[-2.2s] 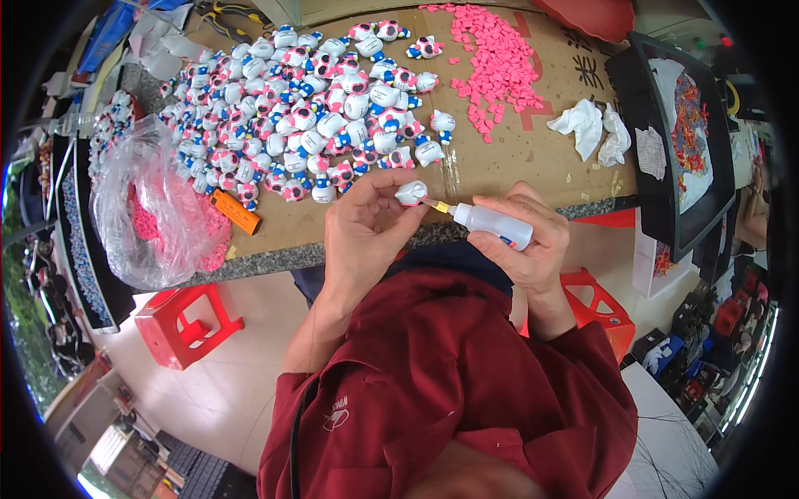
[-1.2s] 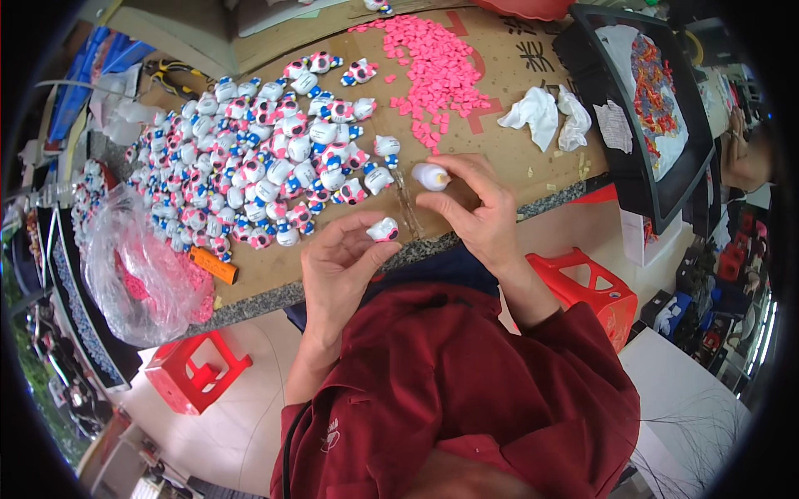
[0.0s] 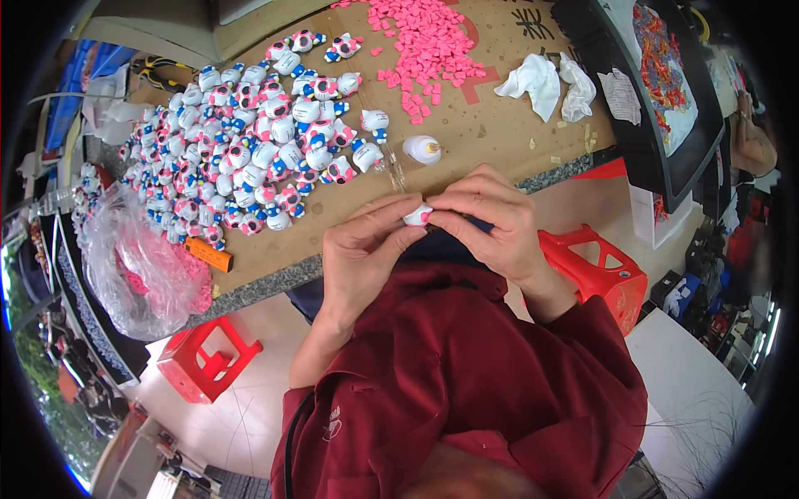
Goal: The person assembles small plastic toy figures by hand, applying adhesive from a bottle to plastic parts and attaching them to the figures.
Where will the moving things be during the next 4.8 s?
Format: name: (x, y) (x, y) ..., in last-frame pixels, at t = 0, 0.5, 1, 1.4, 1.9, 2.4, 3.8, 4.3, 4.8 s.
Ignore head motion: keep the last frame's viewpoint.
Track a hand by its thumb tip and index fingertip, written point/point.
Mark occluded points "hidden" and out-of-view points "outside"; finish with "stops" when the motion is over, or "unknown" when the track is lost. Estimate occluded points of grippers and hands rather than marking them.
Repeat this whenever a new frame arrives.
glue bottle with yellow nozzle: (422, 150) (422, 150) (419, 158) (436, 159) (470, 167) (460, 205) (415, 145) stops
white cat toy figure: (418, 216) (402, 201) hidden hidden hidden hidden hidden hidden hidden
white cat toy figure: hidden hidden outside outside (363, 152) (362, 182) (372, 193) (385, 196) (410, 195)
small pink plastic piece: hidden hidden hidden hidden hidden hidden hidden (443, 107) (427, 184)
left hand: (415, 232)/(415, 199) (397, 211)/(396, 181) outside outside (349, 163)/(359, 119) (359, 197)/(355, 163) (368, 209)/(365, 176) (379, 209)/(379, 175) (414, 216)/(397, 183)
right hand: (437, 220)/(434, 206) (436, 210)/(443, 191) (413, 173)/(419, 139) (425, 171)/(431, 142) (444, 190)/(457, 141) (436, 221)/(448, 174) (429, 157)/(435, 127) (452, 110)/(452, 103) (437, 191)/(440, 181)

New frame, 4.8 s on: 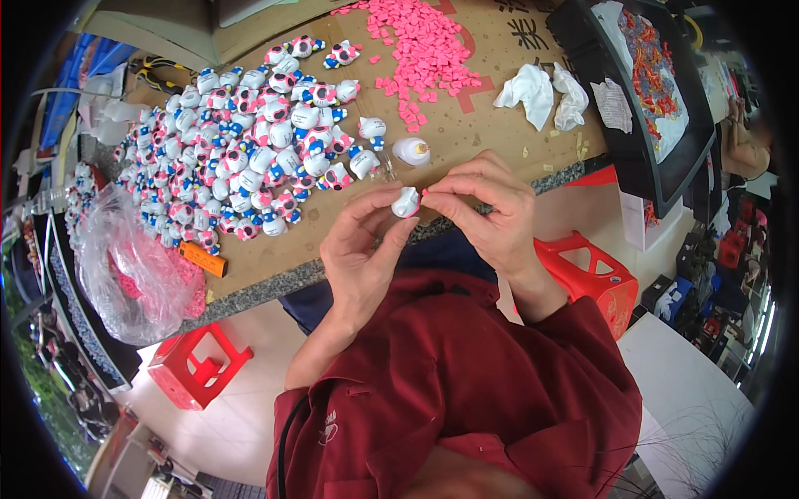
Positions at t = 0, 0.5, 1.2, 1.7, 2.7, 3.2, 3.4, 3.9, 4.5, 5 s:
glue bottle with yellow nozzle: (412, 151) (412, 151) (412, 151) (413, 154) (464, 196) (467, 194) (466, 196) (420, 154) stops
white cat toy figure: outside outside outside outside (366, 167) (368, 167) (366, 166) (372, 195) (396, 207) (418, 213)
small pink plastic piece: (423, 192) (423, 202) (413, 212) hidden hidden hidden hidden hidden hidden hidden
small pink plastic piece: hidden hidden hidden hidden hidden hidden hidden hidden (453, 147) (431, 205)
left hand: (410, 223)/(394, 191) (414, 222)/(403, 194) (407, 221)/(402, 192) (323, 17)/(309, 7) (380, 187)/(363, 149) (382, 186)/(365, 149) (380, 185)/(362, 149) (387, 212)/(365, 176) (408, 224)/(388, 188) (431, 227)/(417, 198)
right hand: (432, 199)/(436, 189) (427, 210)/(428, 192) (424, 212)/(424, 199) (403, 170)/(412, 137) (434, 214)/(448, 167) (438, 210)/(451, 166) (439, 210)/(451, 167) (423, 170)/(428, 138) (460, 154)/(457, 147) (443, 212)/(439, 198)

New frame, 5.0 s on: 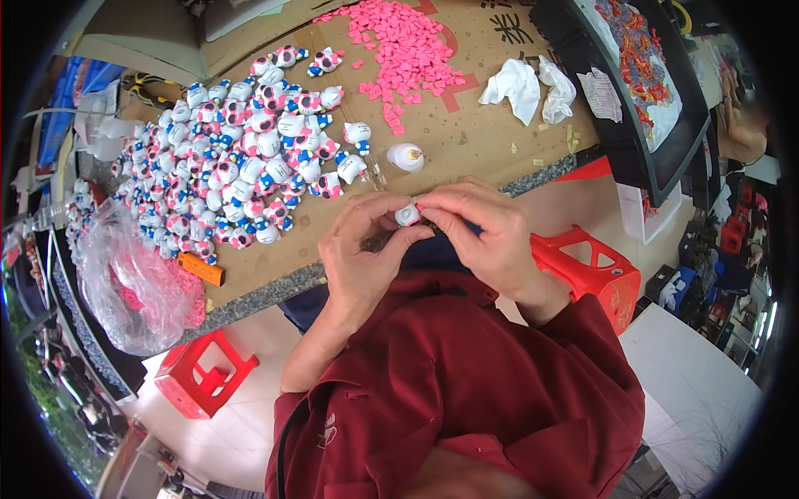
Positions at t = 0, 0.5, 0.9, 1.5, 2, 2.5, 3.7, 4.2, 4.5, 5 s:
glue bottle with yellow nozzle: (404, 157) (404, 157) (403, 160) (445, 178) (438, 229) (434, 226) (390, 161) stops
white cat toy figure: (407, 215) (366, 195) hidden hidden hidden hidden hidden hidden hidden hidden
white cat toy figure: hidden hidden outside (286, 166) (342, 217) (347, 212) (371, 218) (397, 224) (391, 223) hidden
small pink plastic piece: (418, 206) (379, 195) hidden hidden hidden hidden hidden hidden hidden hidden
left hand: (421, 228)/(405, 200) (370, 209)/(356, 178) (241, 6)/(230, 1) (282, 184)/(274, 137) (353, 232)/(332, 201) (363, 230)/(338, 198) (376, 235)/(359, 205) (395, 236)/(387, 215) (397, 240)/(388, 214) (269, 69)/(257, 51)
right hand: (431, 212)/(425, 198) (423, 207)/(433, 195) (394, 182)/(404, 147) (432, 194)/(434, 153) (423, 246)/(426, 198) (420, 243)/(421, 199) (419, 144)/(416, 135) (418, 220)/(410, 205) (412, 219)/(408, 211) (398, 184)/(408, 151)

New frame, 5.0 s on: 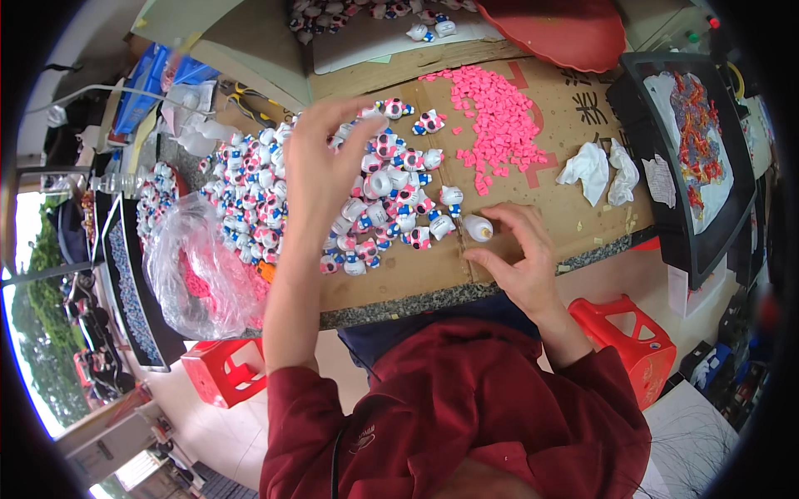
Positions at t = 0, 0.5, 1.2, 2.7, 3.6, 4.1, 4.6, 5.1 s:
glue bottle with yellow nozzle: (477, 227) (511, 231) (500, 288) (477, 229) stops
white cat toy figure: (419, 32) (415, 29) (423, 278) (434, 275) (461, 275) (463, 282) (462, 289) hidden
left hand: (378, 120)/(367, 98) (415, 40)/(413, 29) (429, 286)/(426, 255) (445, 288)/(430, 261) (462, 287)/(451, 263) (467, 292)/(458, 272) (463, 302)/(462, 280) (372, 220)/(340, 194)
right hand: (477, 245)/(490, 217) (497, 241)/(505, 212) (487, 296)/(495, 258) (497, 225)/(498, 201) (489, 274)/(482, 262) (484, 285)/(479, 273) (476, 292)/(478, 284) (482, 256)/(507, 219)

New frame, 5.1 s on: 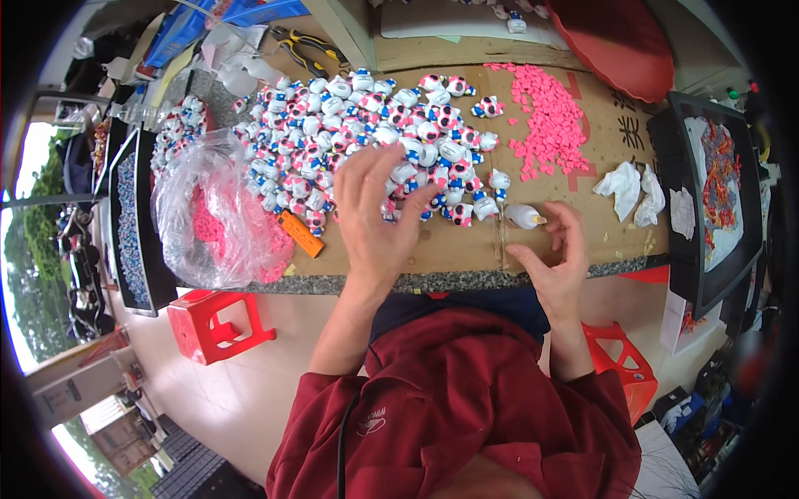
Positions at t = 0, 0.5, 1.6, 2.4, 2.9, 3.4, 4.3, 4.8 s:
glue bottle with yellow nozzle: (524, 217) (572, 209) (577, 204) (576, 206) (577, 204) (577, 205) (552, 161) (593, 177)
white cat toy figure: hidden hidden hidden (487, 20) (472, 25) (476, 27) (537, 264) (545, 192)
red plastic basin: (614, 44) (614, 44) outside (635, 21) stops
left hand: (417, 187)/(395, 151) (447, 159)/(442, 122) outside (494, 34)/(493, 12) (479, 36)/(479, 14) (489, 33)/(490, 20) (535, 278)/(545, 247) (547, 214)/(538, 186)
right hand: (514, 244)/(544, 213) (553, 214)/(567, 198) (556, 209)/(570, 195) (558, 214)/(569, 199) (558, 211)/(573, 193) (557, 211)/(572, 192) (542, 172)/(536, 152) (577, 187)/(574, 166)

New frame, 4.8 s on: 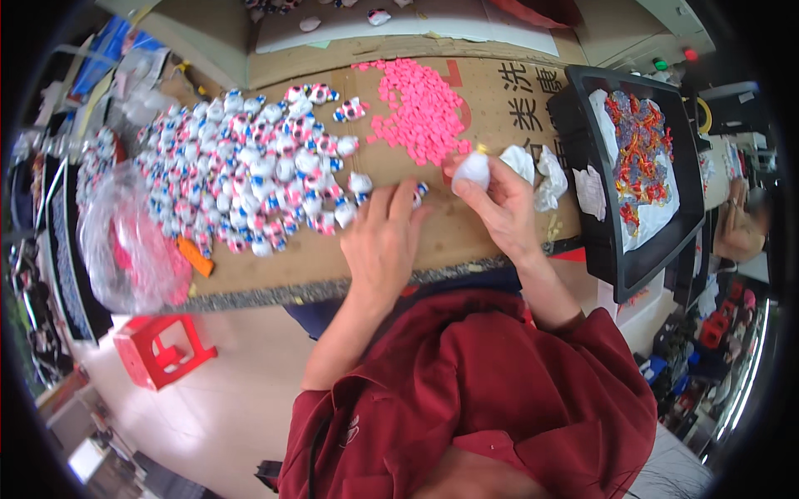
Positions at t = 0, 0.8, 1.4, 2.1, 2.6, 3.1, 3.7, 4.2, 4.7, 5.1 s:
glue bottle with yellow nozzle: (472, 172) (432, 213) (482, 243) (477, 255) (492, 235) (442, 199) stops
white cat toy figure: hidden (389, 218) (392, 248) (403, 247) (402, 244) (412, 244) (427, 246) (443, 254) (439, 259) (393, 187)
small pink plastic piece: hidden hidden hidden hidden hidden hidden (475, 202) (452, 243) (448, 255) hidden
left hand: (429, 214)/(414, 188) (379, 232)/(382, 204) (411, 258)/(388, 226) (417, 257)/(405, 230) (415, 257)/(403, 229) (424, 259)/(412, 227) (432, 258)/(420, 234) (452, 266)/(439, 243) (438, 271)/(439, 251) (407, 226)/(394, 199)
right hand: (456, 185)/(454, 162) (422, 232)/(418, 205) (465, 253)/(468, 218) (457, 269)/(463, 233) (470, 250)/(476, 216) (459, 205)/(462, 177) (482, 202)/(482, 193) (460, 254)/(457, 241) (454, 259)/(453, 249) (447, 224)/(458, 194)

